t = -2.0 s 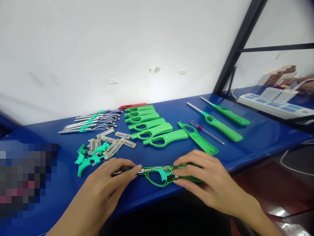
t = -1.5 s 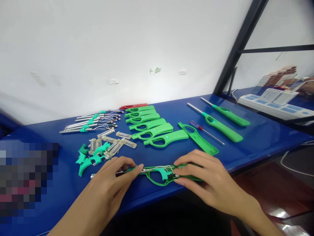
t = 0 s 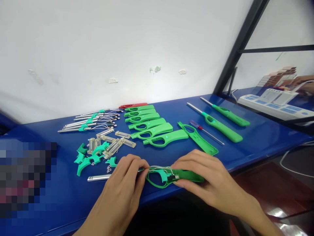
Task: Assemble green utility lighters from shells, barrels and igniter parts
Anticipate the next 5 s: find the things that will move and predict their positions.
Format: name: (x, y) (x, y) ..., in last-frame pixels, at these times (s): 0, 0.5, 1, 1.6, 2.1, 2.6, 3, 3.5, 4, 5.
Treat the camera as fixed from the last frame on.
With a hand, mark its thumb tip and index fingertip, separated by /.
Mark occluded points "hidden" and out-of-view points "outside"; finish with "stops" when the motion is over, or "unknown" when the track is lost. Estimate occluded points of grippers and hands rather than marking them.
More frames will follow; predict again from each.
metal barrel with teal collar: (109, 176) (108, 177) (108, 178) (125, 176) stops
clear plastic gas tank: (128, 142) (128, 142) (128, 142) (128, 142) (122, 142) (132, 141) (160, 136) (165, 132) (162, 135) (156, 134)
left hand: (143, 169)/(149, 170) (144, 170)/(149, 172) (146, 169)/(152, 170) (108, 156)/(114, 152) (101, 167)/(107, 171) (103, 166)/(106, 174) (112, 164)/(123, 161) (143, 132)/(152, 134) (137, 123)/(145, 124) (132, 124)/(148, 124)
right hand: (176, 181)/(173, 172) (176, 181)/(168, 174) (177, 181)/(168, 173) (178, 166)/(173, 167) (126, 148)/(120, 144) (145, 145)/(131, 136) (159, 139)/(154, 136) (160, 137)/(157, 126) (154, 145)/(152, 132) (152, 144)/(142, 135)

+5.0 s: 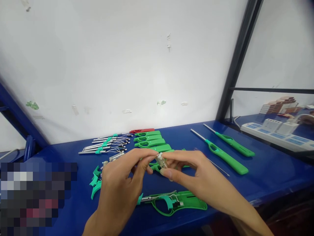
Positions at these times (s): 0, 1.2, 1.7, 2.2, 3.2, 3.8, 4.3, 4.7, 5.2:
green lighter body shell with trigger: (179, 202) (179, 202) (179, 202) (179, 202) (182, 203) (184, 204) stops
metal barrel with teal collar: (141, 199) (141, 199) (141, 199) (141, 199) (125, 202) (127, 202) (131, 202) stops
clear plastic gas tank: (162, 163) (162, 164) (161, 165) (179, 148) (188, 181) (191, 190) stops
left hand: (146, 154)/(157, 155) (139, 162)/(154, 160) (137, 162)/(152, 157) (155, 160)/(161, 160) (170, 189)/(175, 199) (173, 189)/(179, 200) (172, 190)/(183, 194) stops
right hand: (159, 171)/(152, 162) (165, 169)/(161, 176) (161, 170)/(167, 181) (180, 152)/(173, 146) (190, 178)/(185, 185) (194, 183)/(191, 198) (194, 183)/(187, 191) stops

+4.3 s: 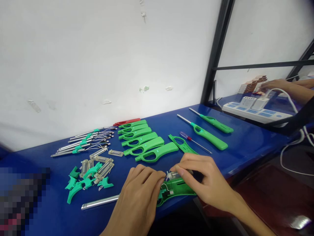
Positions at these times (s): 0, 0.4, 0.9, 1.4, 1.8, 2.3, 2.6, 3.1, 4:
right hand: (177, 168)/(171, 177) (178, 168)/(173, 178) (177, 168)/(173, 177) (178, 169)/(172, 177) (177, 168)/(171, 175) (177, 167)/(170, 172) (177, 167)/(167, 170) (177, 169)/(168, 171) (176, 174)/(169, 173)

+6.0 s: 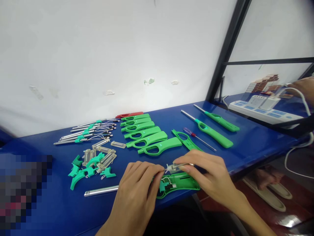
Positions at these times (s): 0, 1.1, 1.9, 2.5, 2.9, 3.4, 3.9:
clear plastic gas tank: (177, 168) (181, 173) (181, 175) (181, 176) (182, 176) (182, 177) (184, 178)
left hand: (158, 171)/(165, 173) (158, 185)/(164, 181) (161, 189)/(168, 181) stops
right hand: (180, 166)/(175, 165) (180, 174)/(175, 174) (183, 175)/(173, 173) (183, 175)/(173, 174) (183, 175)/(174, 176) (181, 178)/(173, 177) (181, 181)/(172, 175)

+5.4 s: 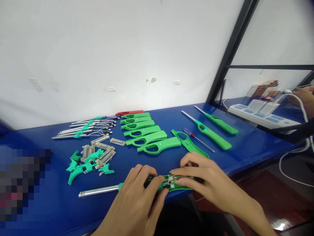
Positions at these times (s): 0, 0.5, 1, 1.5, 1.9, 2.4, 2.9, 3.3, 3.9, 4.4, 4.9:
green lighter body shell with trigger: (172, 184) (172, 183) (171, 182) (169, 180) stops
metal barrel with teal collar: (115, 188) (115, 188) (113, 188) (105, 190) (95, 193) (103, 191) (105, 190) (107, 190) (107, 190) (106, 190) (98, 192)
clear plastic gas tank: (180, 178) (179, 177) (177, 175) (177, 173) (174, 173) (174, 174) (175, 174) (174, 173) (172, 175) (177, 173) (177, 173)
green lighter cover shell: (190, 144) (190, 144) (190, 144) (190, 144) (190, 144) (190, 144) (190, 144) (190, 144) (190, 144) (190, 144) (198, 147)
left hand: (160, 187)/(166, 184) (160, 186)/(167, 181) (159, 185)/(166, 181) (152, 183)/(158, 164) (139, 182)/(151, 177) (147, 186)/(153, 181) (148, 187)/(158, 171) (148, 187)/(160, 170) (147, 188)/(157, 175) (147, 188)/(156, 175) (144, 186)/(154, 173)
right hand: (176, 180)/(167, 173) (185, 163)/(179, 157) (182, 164)/(171, 166) (188, 162)/(177, 158) (181, 168)/(174, 161) (178, 168)/(168, 161) (179, 169)/(167, 165) (179, 169)/(167, 166) (183, 170)/(180, 181) (220, 143)/(210, 143) (199, 154)/(196, 146)

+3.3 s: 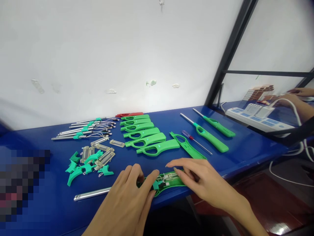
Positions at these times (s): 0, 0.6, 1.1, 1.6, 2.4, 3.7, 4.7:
green lighter body shell with trigger: (167, 182) (167, 182) (166, 181) (166, 182) (158, 188) (163, 188) (163, 187)
metal barrel with teal collar: (107, 191) (107, 191) (106, 191) (98, 193) (79, 197) (83, 197) (109, 187)
green lighter cover shell: (189, 147) (189, 147) (189, 147) (195, 149) (167, 180) (164, 181) (164, 180)
left hand: (146, 189)/(159, 171) (146, 190)/(156, 177) (145, 189)/(155, 177) (143, 188)/(153, 175) (118, 185)/(146, 175) (125, 185)/(144, 177) (117, 189)/(127, 182)
right hand: (177, 170)/(166, 168) (181, 172)/(178, 183) (217, 146)/(207, 145) (197, 156)/(194, 149) (188, 167)/(181, 168) (177, 187)/(169, 172) (178, 186)/(171, 173)

